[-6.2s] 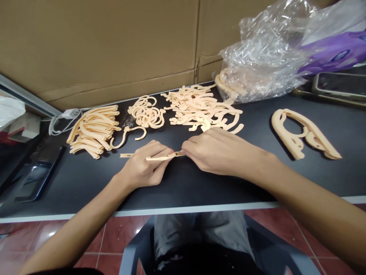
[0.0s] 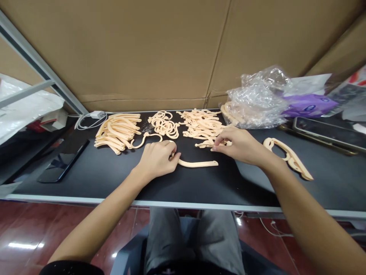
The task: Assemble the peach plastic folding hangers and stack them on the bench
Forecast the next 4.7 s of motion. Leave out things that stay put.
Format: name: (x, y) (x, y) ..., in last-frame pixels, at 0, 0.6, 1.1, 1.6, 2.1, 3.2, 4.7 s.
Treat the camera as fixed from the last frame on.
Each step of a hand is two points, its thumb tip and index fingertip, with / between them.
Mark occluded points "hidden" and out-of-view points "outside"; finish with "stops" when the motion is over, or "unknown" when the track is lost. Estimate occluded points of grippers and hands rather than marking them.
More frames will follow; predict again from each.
peach plastic folding hanger: (178, 160) (173, 154) (170, 154) (166, 156) (167, 156) (167, 158) (169, 160)
notched peach hanger end piece: (209, 144) (217, 143) (230, 144) (218, 158) (210, 158) (216, 161) (218, 163)
left hand: (177, 154)/(173, 155) (207, 166)/(202, 159) (205, 164)/(203, 166) (201, 163)/(201, 165) (201, 163)/(201, 164) (200, 164)/(201, 167) (206, 163)/(203, 170)
right hand: (213, 147)/(216, 149) (214, 138)/(208, 129) (220, 132)/(216, 133) (218, 153)/(217, 152) (214, 157)/(214, 162) (215, 159)/(219, 167) (216, 161)/(222, 169)

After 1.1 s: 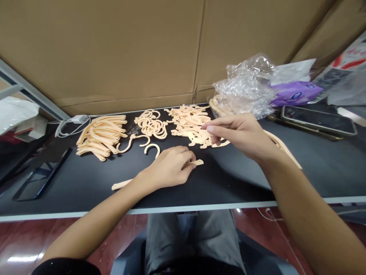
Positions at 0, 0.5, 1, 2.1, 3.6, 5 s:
notched peach hanger end piece: (216, 143) (206, 157) (198, 157) (205, 160) (207, 161) (204, 162)
right hand: (204, 131)/(202, 132) (205, 152)/(205, 150) (202, 156)/(204, 161) (203, 158)/(208, 166) (205, 160)/(211, 167) (208, 160)/(215, 169)

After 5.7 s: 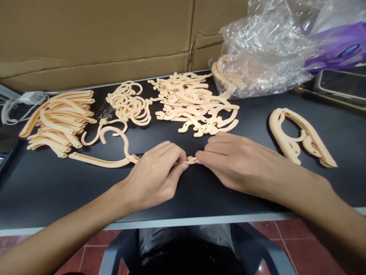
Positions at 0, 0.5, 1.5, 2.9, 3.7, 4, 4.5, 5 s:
peach plastic folding hanger: (131, 158) (126, 162) (130, 162) (123, 173) (127, 170) (146, 163) (155, 168) (154, 167)
notched peach hanger end piece: (194, 160) (196, 162) (213, 149) (215, 164) (217, 160) (239, 150) (224, 170) (200, 168)
notched peach hanger end piece: hidden hidden (217, 126) (220, 138) (59, 154) (65, 173) (99, 181) (102, 186)
left hand: (182, 163)/(183, 167) (177, 164)/(186, 173) (184, 163)/(188, 159) (104, 193)/(111, 178) (68, 164)/(95, 157) (69, 174)/(80, 168) (96, 184)/(103, 186) (96, 191)/(102, 194)
right hand: (204, 158)/(207, 169) (203, 161)/(206, 172) (219, 123)/(214, 125) (216, 126)/(215, 107) (183, 167)/(180, 163) (182, 169)/(186, 171) (122, 199)/(122, 186) (115, 189)/(117, 187)

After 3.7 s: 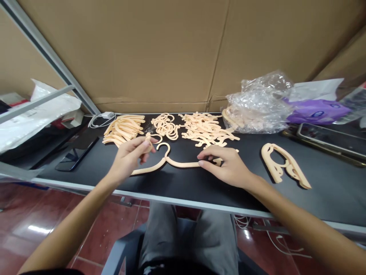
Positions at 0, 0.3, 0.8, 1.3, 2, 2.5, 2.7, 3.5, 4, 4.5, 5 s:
peach plastic folding hanger: (166, 158) (174, 160) (182, 160) (182, 158) (182, 160) (185, 161) stops
notched peach hanger end piece: (220, 160) (234, 157) (221, 159) (209, 155) (205, 151) (211, 155) (211, 155) (212, 158) (213, 154) (214, 151) (213, 149)
notched peach hanger end piece: (148, 139) (132, 154) (144, 165) (146, 167) (148, 169) (150, 168) (150, 170) (151, 171) (151, 171) (152, 172) (152, 174)
left hand: (153, 143)/(156, 145) (137, 153)/(137, 155) (144, 165)/(143, 170) (144, 169)/(144, 173) (144, 169)/(145, 172) (145, 170)/(148, 173) (145, 171)/(148, 174) (146, 171)/(144, 177) (145, 171)/(145, 176) (144, 174)/(145, 179) (145, 176)/(142, 184)
right hand: (199, 162)/(198, 161) (198, 167)/(200, 170) (158, 177)/(157, 171) (155, 170)/(155, 171) (154, 168)/(157, 174) (155, 168)/(159, 173) (154, 168)/(159, 175) (155, 171)/(159, 176) (154, 170)/(159, 176) (154, 171)/(158, 177) (157, 173)/(159, 179)

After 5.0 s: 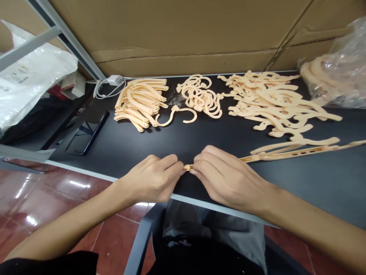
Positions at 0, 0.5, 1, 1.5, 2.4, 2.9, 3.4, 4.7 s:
peach plastic folding hanger: (254, 157) (257, 155) (253, 155) (251, 155) (224, 135) (217, 134) (216, 143) (215, 139)
notched peach hanger end piece: (351, 144) (351, 143) (351, 142) outside (325, 157) (343, 175) (365, 198) (330, 183)
notched peach hanger end piece: (186, 167) (187, 168) (187, 170) (181, 163) hidden hidden (151, 167) (141, 158)
left hand: (178, 170)/(173, 179) (179, 171)/(174, 179) (175, 174)/(175, 179) (180, 169)/(185, 161) (170, 155)/(174, 151) (167, 153)/(167, 151) (166, 165)/(166, 165) (124, 165)/(124, 143)
right hand: (197, 169)/(198, 176) (196, 169)/(198, 181) (197, 170)/(199, 182) (193, 169)/(194, 176) (289, 168)/(285, 149) (280, 170)/(268, 160) (286, 177)/(272, 168) (344, 238)/outside

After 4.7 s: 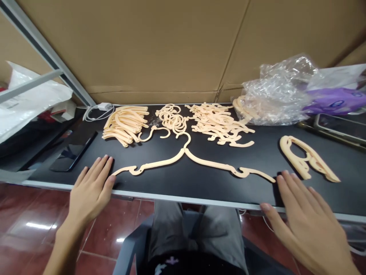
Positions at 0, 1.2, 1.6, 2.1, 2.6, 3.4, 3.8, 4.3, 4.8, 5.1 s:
peach plastic folding hanger: (185, 150) (188, 169) (192, 172) (189, 179) (191, 173) (190, 169) (189, 169) (194, 168) (190, 180) (228, 178)
notched peach hanger end piece: (250, 171) (232, 171) (214, 182) (223, 172) (196, 161) (197, 159) hidden hidden hidden hidden
notched peach hanger end piece: (127, 170) (145, 166) (161, 182) (164, 165) (182, 160) (186, 157) (187, 154) (195, 153) hidden hidden
left hand: (111, 176)/(112, 157) (149, 185)/(149, 178) (158, 189)/(172, 178) (157, 173)/(172, 171) (179, 179)/(184, 170) (171, 176)/(175, 161) stops
right hand: (264, 207)/(281, 175) (233, 190)/(235, 185) (222, 196)/(215, 180) (227, 177)/(213, 179) (216, 177)/(205, 168) (215, 175)/(207, 165) (208, 175)/(197, 173) (211, 180)/(202, 179) (200, 189)/(183, 176) (234, 192)/(230, 176)

